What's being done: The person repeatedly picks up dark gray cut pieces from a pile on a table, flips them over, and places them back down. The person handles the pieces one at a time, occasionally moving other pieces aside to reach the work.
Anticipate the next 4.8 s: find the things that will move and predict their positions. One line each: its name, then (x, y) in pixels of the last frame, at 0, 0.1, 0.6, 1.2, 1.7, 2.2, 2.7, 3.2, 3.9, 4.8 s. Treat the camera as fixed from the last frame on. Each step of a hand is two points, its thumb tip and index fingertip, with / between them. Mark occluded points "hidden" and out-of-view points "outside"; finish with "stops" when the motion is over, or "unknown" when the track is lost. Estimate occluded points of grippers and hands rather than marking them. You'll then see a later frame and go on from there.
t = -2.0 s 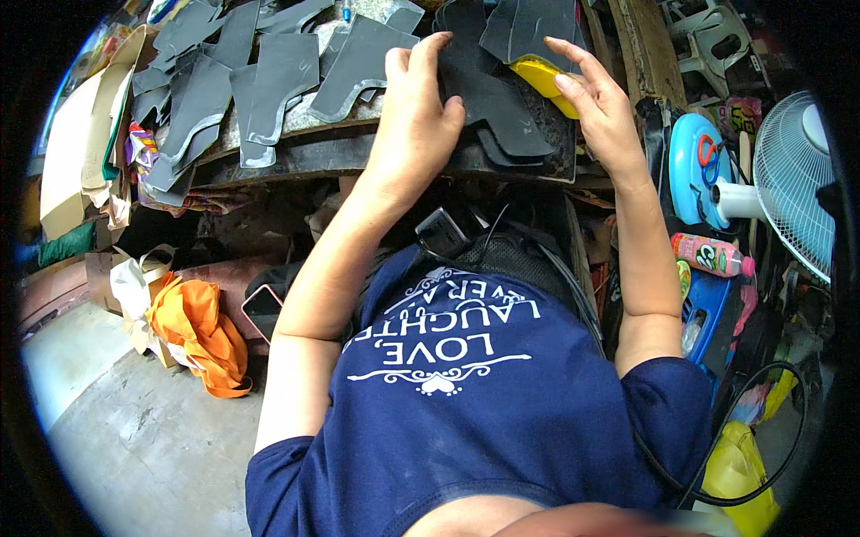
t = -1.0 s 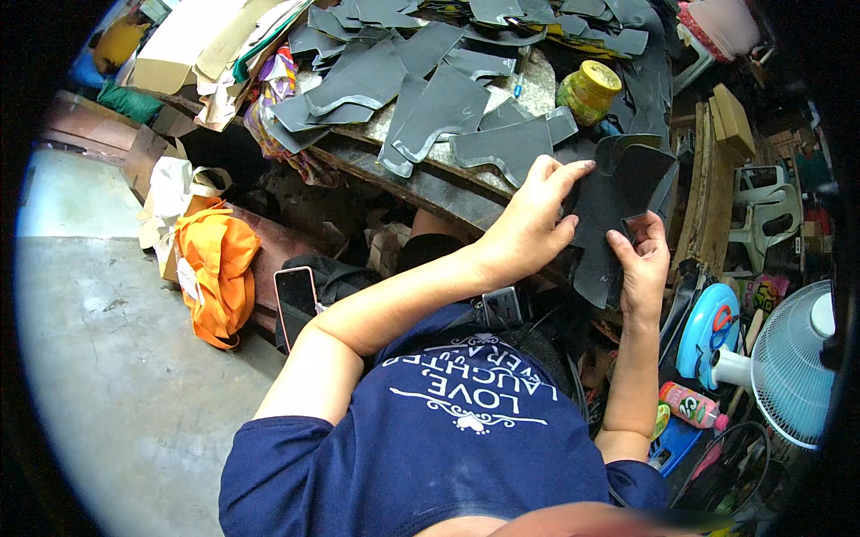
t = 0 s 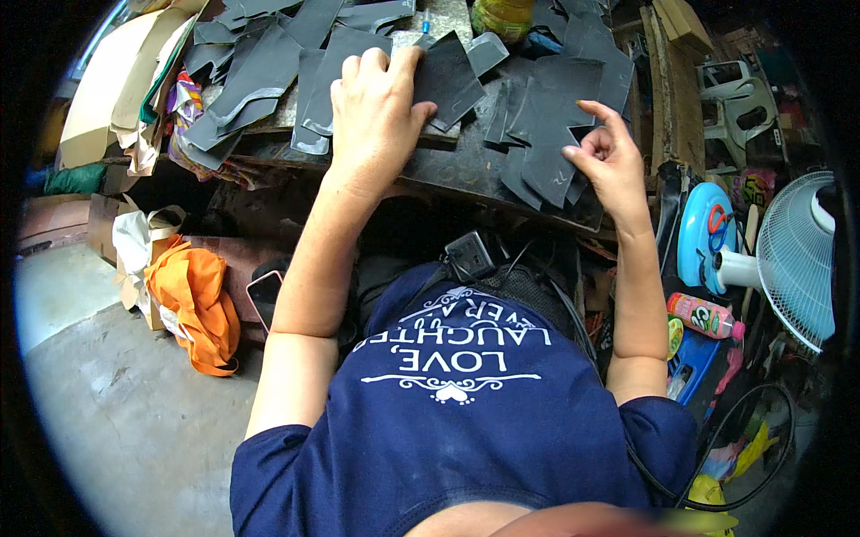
dark gray notched piece: (556, 128) (560, 125) (558, 128) (649, 112) (659, 122) (658, 129) (567, 103) (575, 110) hidden hidden
dark gray piece with glued edge: (447, 81) (442, 76) (398, 61) (424, 83) stops
stack of gray pieces with yellow backing: (511, 128) (511, 128) (511, 128) (511, 128) (539, 102) (495, 62) (536, 101) (531, 94) (526, 80) (524, 79)
long dark gray joined piece: hidden hidden hidden hidden hidden hidden hidden hidden outside (610, 79)
left hand: (428, 103)/(418, 60) (417, 84)/(409, 42) (371, 67)/(356, 35) (503, 140)/(505, 98) (547, 193)/(562, 151) (464, 62)/(464, 41) (538, 201)/(556, 146) (528, 212)/(540, 161) (561, 184)/(567, 124) (557, 177)/(563, 124)
right hand: (569, 150)/(580, 108) (582, 143)/(589, 103) (550, 159)/(574, 103) (655, 134)/(688, 103) (671, 147)/(709, 125) (672, 155)/(710, 135) (571, 153)/(593, 99) (580, 138)/(608, 88) (588, 108)/(620, 64) (620, 95)/(649, 61)

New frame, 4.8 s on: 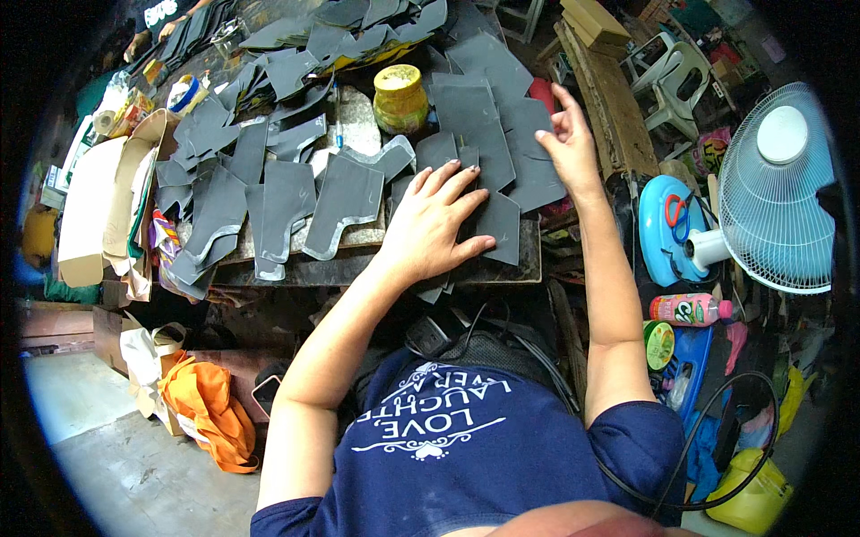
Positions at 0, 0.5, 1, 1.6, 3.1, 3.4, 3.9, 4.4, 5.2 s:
stack of gray pieces with yellow backing: (439, 158) (439, 158) (432, 199) (414, 158) (431, 154) (430, 151) (434, 151) (433, 174) (442, 179)
long dark gray joined piece: (521, 124) (576, 143) (531, 184) (516, 195) (470, 33) (470, 33) hidden hidden hidden
dark gray notched piece: hidden hidden hidden hidden (480, 64) (488, 66) (500, 64) (496, 62) (548, 78)
left hand: (489, 242)/(482, 190) (480, 229)/(482, 185) (444, 212)/(419, 174) (431, 237)/(423, 190) (435, 247)/(439, 183) (436, 247)/(442, 184) (437, 247)/(446, 187) (448, 251)/(461, 194) (478, 237)/(483, 192)
right hand: (536, 136)/(553, 89) (598, 153)/(627, 111) (565, 200)/(584, 138) (551, 213)/(570, 155) (485, 88)/(514, 42) (495, 85)/(526, 39) (514, 77)/(536, 35) (508, 82)/(528, 35) (567, 117)/(600, 72)

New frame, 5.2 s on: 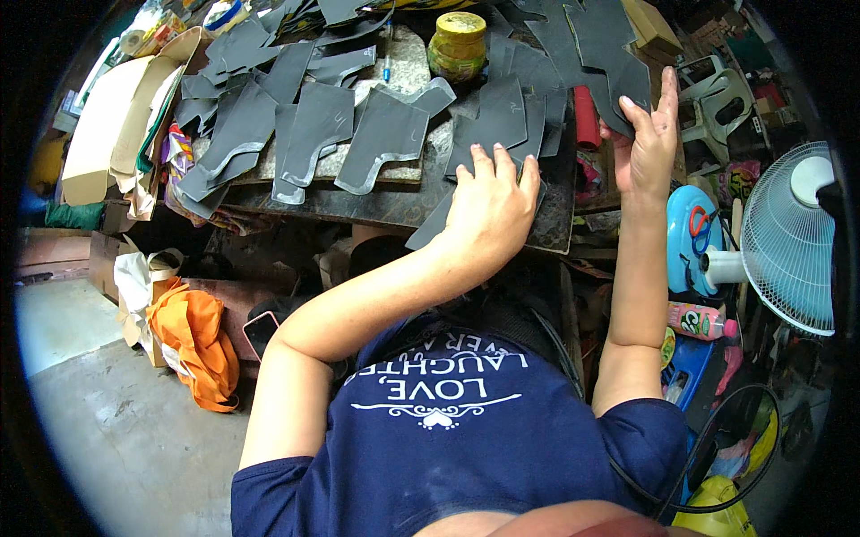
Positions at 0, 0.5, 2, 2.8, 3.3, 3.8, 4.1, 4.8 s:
dark gray piece with glued edge: (386, 134) (386, 134) (377, 94) (417, 83) (441, 86) (460, 78) (468, 74) (484, 68)
stack of gray pieces with yellow backing: (494, 128) (429, 234) stops
dark gray notched piece: (611, 60) (529, 113) (511, 158) (500, 178) (496, 189) (507, 195) (506, 193) (494, 209)
left hand: (513, 197)/(526, 153) (499, 130)/(488, 113) (391, 134)/(395, 101) (420, 133)/(427, 95) (454, 163)/(433, 72) (467, 164)/(452, 63) (480, 156)/(461, 68) (498, 132)/(478, 63)
right hand: (624, 100)/(661, 69) (548, 143)/(585, 88) (524, 141)/(515, 115) (502, 153)/(496, 139) (500, 143)/(498, 128) (508, 127)/(505, 125) (502, 126)/(510, 132) (523, 104)/(518, 120)

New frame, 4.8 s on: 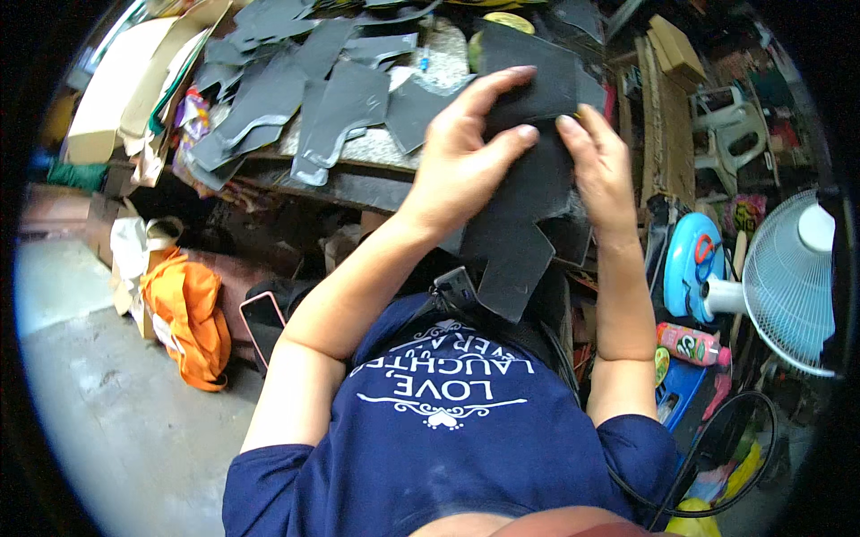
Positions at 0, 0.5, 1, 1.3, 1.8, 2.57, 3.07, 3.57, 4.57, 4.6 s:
dark gray piece with glued edge: (531, 74) (624, 80) (645, 113) (621, 104) (562, 94) (563, 82) stops
dark gray piece with glued edge: (415, 110) (415, 110) (415, 110) (415, 110) (415, 110) (474, 90) (465, 94) (494, 90) (502, 72) (502, 70)
dark gray notched piece: (519, 215) (594, 223) (619, 201) (600, 195) (528, 179) (526, 183) (526, 183) (526, 183) hidden hidden
dark gray notched piece: hidden (491, 126) (516, 155) (523, 142) (440, 98) (644, 151) (605, 162) (579, 195) (538, 197) (537, 199)
left hand: (538, 139)/(527, 68) (597, 176)/(612, 100) (499, 164)/(481, 108) (495, 150)/(495, 92) (390, 92)/(374, 54) (472, 120)/(464, 75) (467, 114)/(472, 106) (472, 126)/(477, 104) (491, 130)/(495, 89) (496, 136)/(497, 89)
right hand: (563, 115)/(554, 130) (645, 127)/(627, 114) (643, 157)/(645, 139) (627, 147)/(632, 123) (560, 148)/(623, 99) (643, 156)/(637, 144) (612, 144)/(606, 138) (583, 158)/(587, 119) (537, 159)/(538, 129) (537, 159)/(538, 129)

